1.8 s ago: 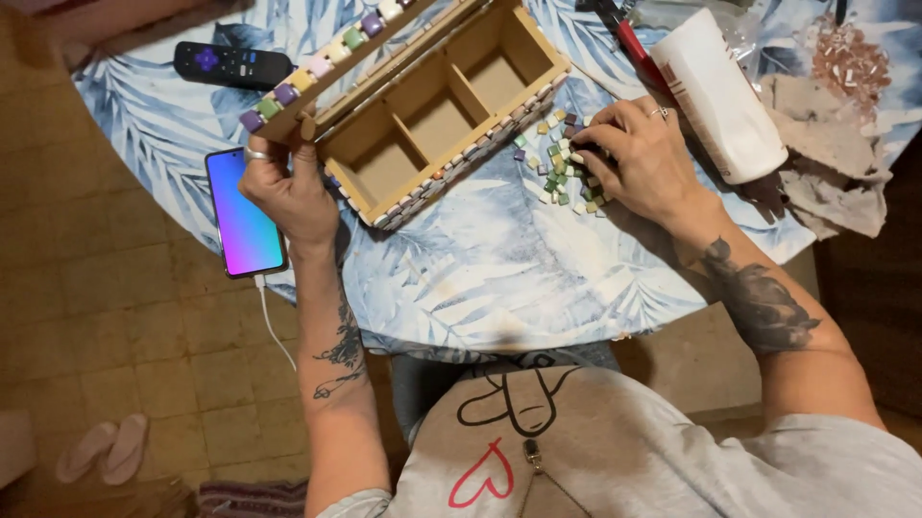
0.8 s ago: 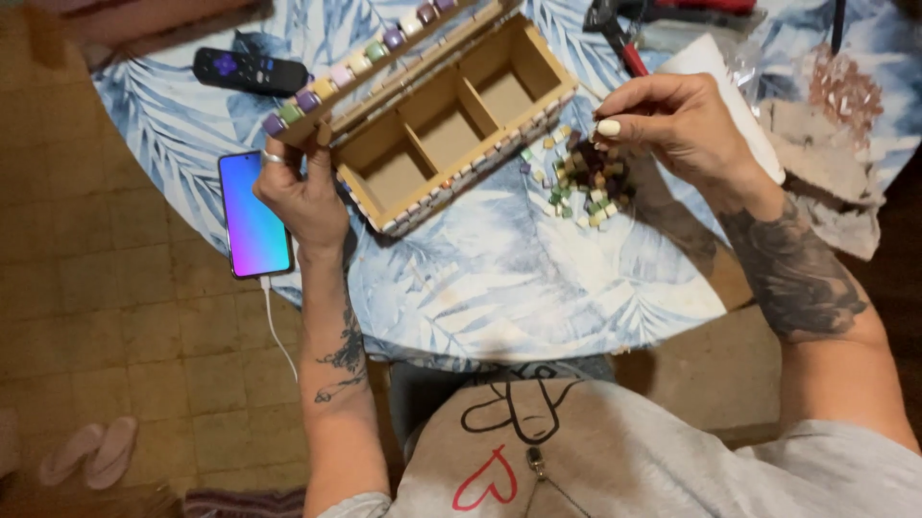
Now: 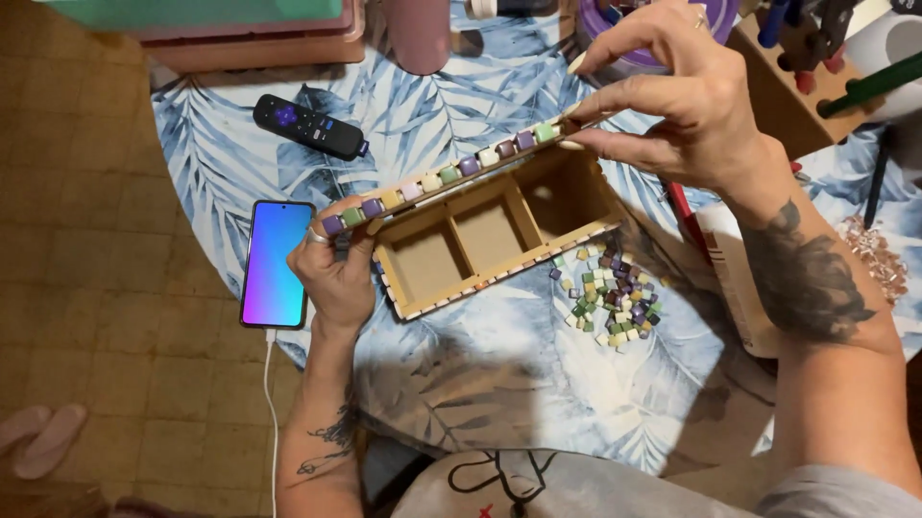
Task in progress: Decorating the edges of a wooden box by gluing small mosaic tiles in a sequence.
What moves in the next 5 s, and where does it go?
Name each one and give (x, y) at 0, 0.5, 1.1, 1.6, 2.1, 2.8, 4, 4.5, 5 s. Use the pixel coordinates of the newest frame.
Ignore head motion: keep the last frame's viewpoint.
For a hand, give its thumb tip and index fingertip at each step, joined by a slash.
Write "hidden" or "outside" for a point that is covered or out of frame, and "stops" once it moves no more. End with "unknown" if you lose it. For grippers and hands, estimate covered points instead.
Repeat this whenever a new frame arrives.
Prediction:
left hand: (371, 220)/(361, 202) (373, 220)/(357, 202) (371, 220)/(359, 203) (371, 221)/(356, 203) (371, 222)/(358, 203) (369, 224)/(359, 204) (376, 226)/(372, 219) stops
right hand: (566, 138)/(578, 107) (556, 137)/(562, 110) (558, 136)/(564, 110) (593, 131)/(578, 121) (576, 126)/(572, 124) (573, 167)/(590, 87) (571, 291)/(586, 283) (599, 302)/(605, 282) (610, 303)/(645, 271)

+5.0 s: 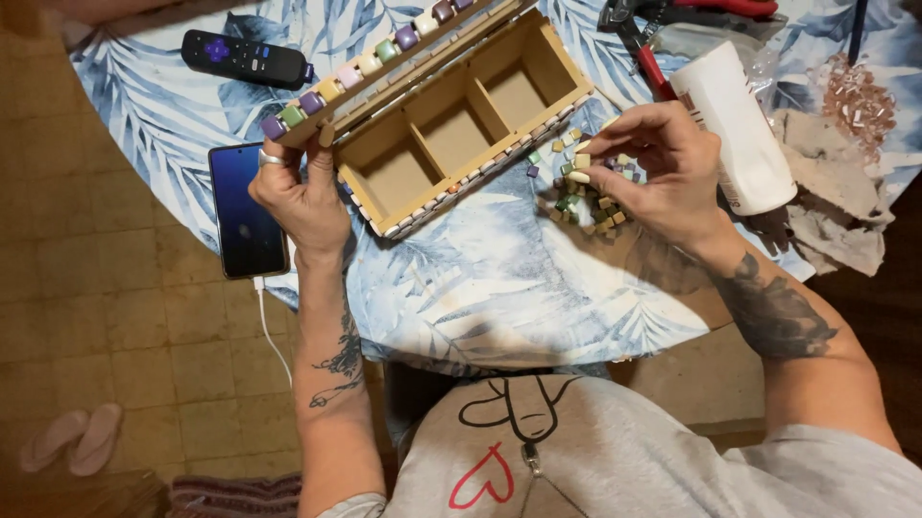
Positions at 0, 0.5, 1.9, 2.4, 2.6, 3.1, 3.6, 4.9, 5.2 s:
pale yellow-green mosaic tile: (582, 161) (597, 69) outside outside outside outside stops
left hand: (324, 127)/(315, 120) (318, 124)/(308, 114) (320, 120)/(302, 106) stops
right hand: (581, 169)/(612, 124) (597, 81)/(602, 57) outside outside outside outside outside outside outside

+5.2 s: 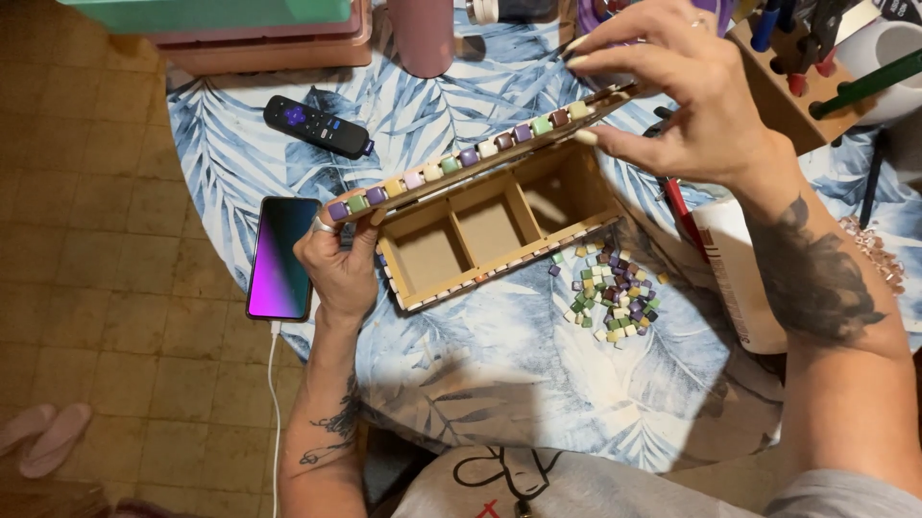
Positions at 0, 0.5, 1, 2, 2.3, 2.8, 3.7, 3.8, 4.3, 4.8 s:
left hand: (376, 212)/(367, 194) (375, 211)/(366, 194) (376, 212)/(364, 195) (375, 212)/(363, 195) (375, 212)/(363, 197) (376, 212)/(370, 196) (383, 220)/(377, 214) (382, 217)/(374, 209) stops
right hand: (582, 126)/(577, 66) (610, 107)/(586, 97) (589, 135)/(595, 86) (575, 123)/(567, 101) (572, 123)/(566, 102) (653, 143)/(664, 84) (634, 318)/(631, 310) (614, 318)/(620, 293) (608, 317)/(621, 300) (556, 278)/(566, 267)

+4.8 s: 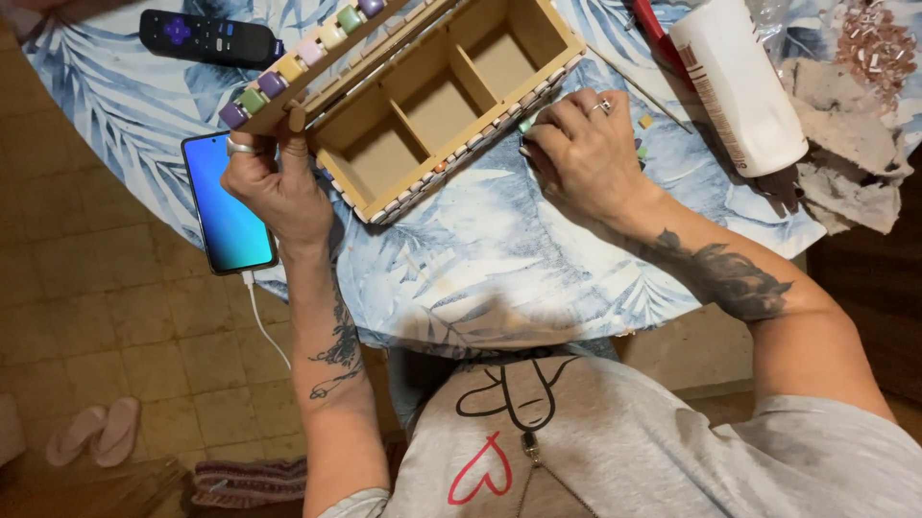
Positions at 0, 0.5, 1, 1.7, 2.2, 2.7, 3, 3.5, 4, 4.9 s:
wooden box with hinged lid: (426, 99) (425, 103) (426, 94) (413, 76) stops
purple mosaic tile: hidden (554, 153) (575, 109) outside outside outside outside outside outside outside
left hand: (296, 115)/(281, 101) (292, 112)/(279, 94) (293, 111)/(279, 90) (284, 101)/(259, 83) stops
right hand: (523, 144)/(532, 128) (559, 167)/(561, 144) (567, 117)/(567, 100) outside outside outside outside outside outside outside

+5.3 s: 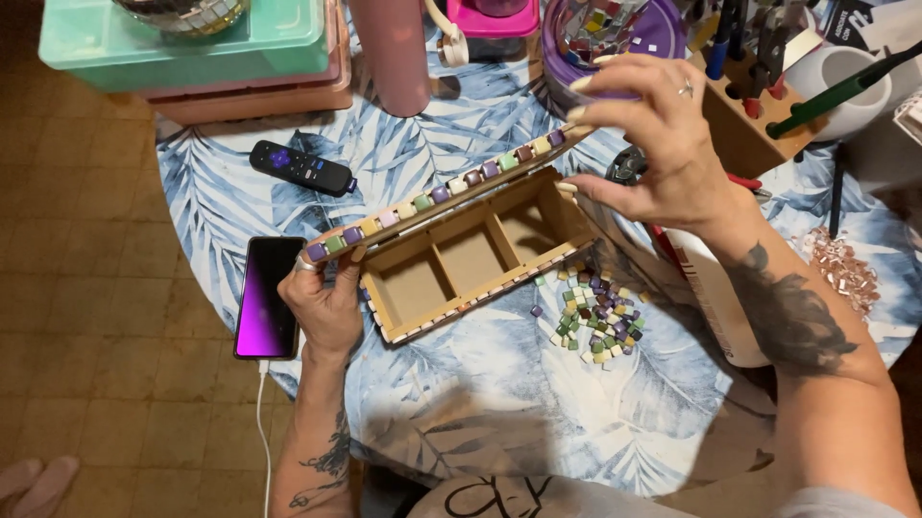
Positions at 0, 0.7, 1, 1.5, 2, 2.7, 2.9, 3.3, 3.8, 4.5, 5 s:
white glue bottle: (715, 298) (733, 303) (762, 272) (730, 129) (831, 132) (730, 103) (754, 114) (778, 126) (796, 129) (750, 102) (777, 119)
left hand: (356, 250)/(345, 231) (355, 249)/(347, 238) (352, 259)/(346, 240) (358, 260)/(349, 248) (354, 259)/(348, 251) (356, 260)/(354, 245) (356, 259)/(352, 243) (354, 256)/(349, 242) (354, 259)/(351, 243) (357, 264)/(353, 245) (359, 261)/(358, 244)
right hand: (567, 182)/(578, 119) (705, 297)/(748, 257) (732, 270)/(767, 225) (825, 145)/(845, 111) (852, 93)/(901, 63) (692, 120)/(683, 85) (676, 109)/(720, 69) (689, 121)/(747, 64) (704, 100)/(819, 57) (671, 125)/(761, 68) (717, 97)/(862, 62)

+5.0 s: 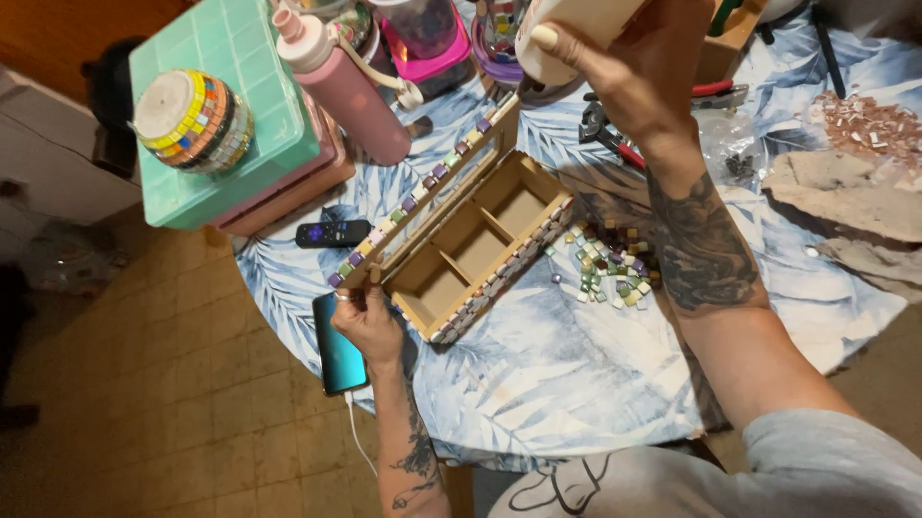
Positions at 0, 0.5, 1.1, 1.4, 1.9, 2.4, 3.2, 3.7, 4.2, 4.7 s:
white glue bottle: (578, 26) (728, 139) (706, 183) stops
light green mosaic tile: hidden hidden hidden (656, 262) (648, 248) (548, 121) (504, 102) (528, 71) (499, 88) (496, 88)
right hand: (544, 32)/outside (718, 113)/(753, 87) (685, 218)/(693, 205) (665, 256)/(667, 249) (660, 263)/(659, 250) (550, 115)/(557, 113) (508, 108)/(510, 92) (532, 82)/(526, 65) (508, 93)/(496, 75) (508, 105)/(486, 76)

